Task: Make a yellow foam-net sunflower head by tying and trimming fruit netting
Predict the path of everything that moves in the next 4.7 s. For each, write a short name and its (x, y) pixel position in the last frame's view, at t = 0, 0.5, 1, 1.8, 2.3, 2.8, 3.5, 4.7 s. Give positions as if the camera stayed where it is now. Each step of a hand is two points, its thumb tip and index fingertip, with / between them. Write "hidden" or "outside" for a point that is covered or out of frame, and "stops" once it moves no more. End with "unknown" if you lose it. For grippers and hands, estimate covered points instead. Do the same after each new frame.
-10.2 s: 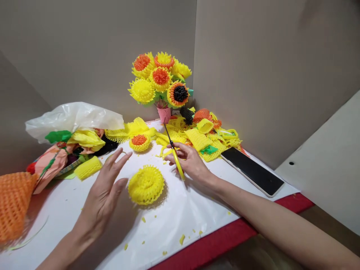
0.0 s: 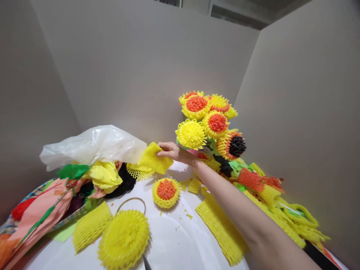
yellow foam-net sleeve: (156, 159) (140, 183) outside outside outside hidden hidden outside
right hand: (157, 153)/(159, 155) (134, 164)/(137, 166) (119, 241)/(124, 200) outside outside unknown

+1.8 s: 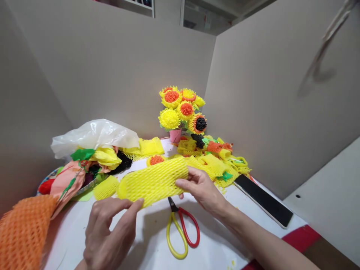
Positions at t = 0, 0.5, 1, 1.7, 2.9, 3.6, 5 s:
yellow foam-net sleeve: (153, 182) (164, 186) (161, 235) (140, 250) (154, 220) (137, 241) (156, 212)
left hand: (126, 207)/(143, 203) (143, 190)/(134, 185) (145, 196)/(145, 193) (149, 203)/(148, 205) (140, 210)/(137, 209) (141, 216)/(140, 196) (140, 201)/(150, 197)
right hand: (174, 183)/(171, 178) (175, 196)/(173, 183) (159, 199)/(153, 182) (155, 222)/(159, 214) (157, 210)/(158, 197) (165, 208)/(152, 215) (160, 200)/(156, 190)

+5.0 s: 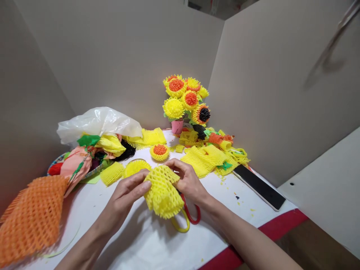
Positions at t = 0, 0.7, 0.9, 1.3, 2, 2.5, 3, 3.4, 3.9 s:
yellow foam-net sleeve: (163, 191) (162, 175) (165, 175) (160, 176) (165, 178) (165, 183) (171, 184) (176, 184) (160, 179)
left hand: (149, 180)/(157, 177) (152, 172)/(154, 167) (158, 175)/(158, 169) (157, 177)/(147, 172) (158, 182)/(156, 178) (158, 184)/(159, 175) (158, 184)/(164, 178) (169, 197)/(171, 189) (153, 176)/(146, 177)
right hand: (165, 181)/(162, 172) (179, 161)/(171, 151) (178, 167)/(171, 151) (168, 182)/(169, 159) (175, 179)/(174, 164) (176, 181)/(172, 167) (175, 172)/(170, 173) (178, 168)/(173, 175) (181, 165)/(176, 168)

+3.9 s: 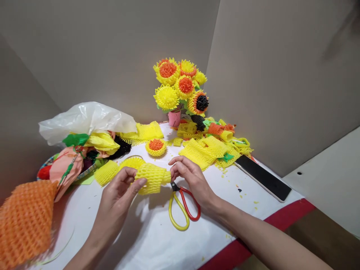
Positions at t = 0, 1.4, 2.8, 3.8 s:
yellow foam-net sleeve: (152, 178) (161, 180) (167, 176) (166, 186)
left hand: (144, 176)/(138, 177) (155, 183)/(151, 181) (167, 190)/(162, 170) (174, 188)/(171, 176)
right hand: (176, 162)/(170, 165) (163, 189)/(159, 162) (157, 194)/(159, 177) (181, 189)/(174, 178)

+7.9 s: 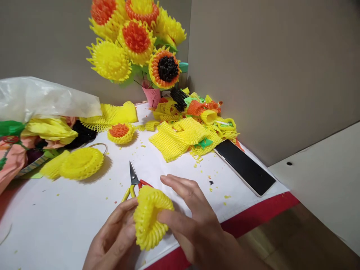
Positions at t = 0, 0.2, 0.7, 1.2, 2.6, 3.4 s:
yellow foam-net sleeve: (152, 217) (150, 216) (143, 212) (134, 222) (102, 252) (117, 257)
left hand: (135, 219)/(136, 200) (139, 220)/(131, 203) (122, 229)/(121, 210) (113, 236)/(107, 219) unknown
right hand: (174, 215)/(159, 224) (160, 234)/(151, 220) (147, 236)/(139, 233) (144, 240)/(134, 240) outside/(121, 258) (140, 243)/(99, 248)

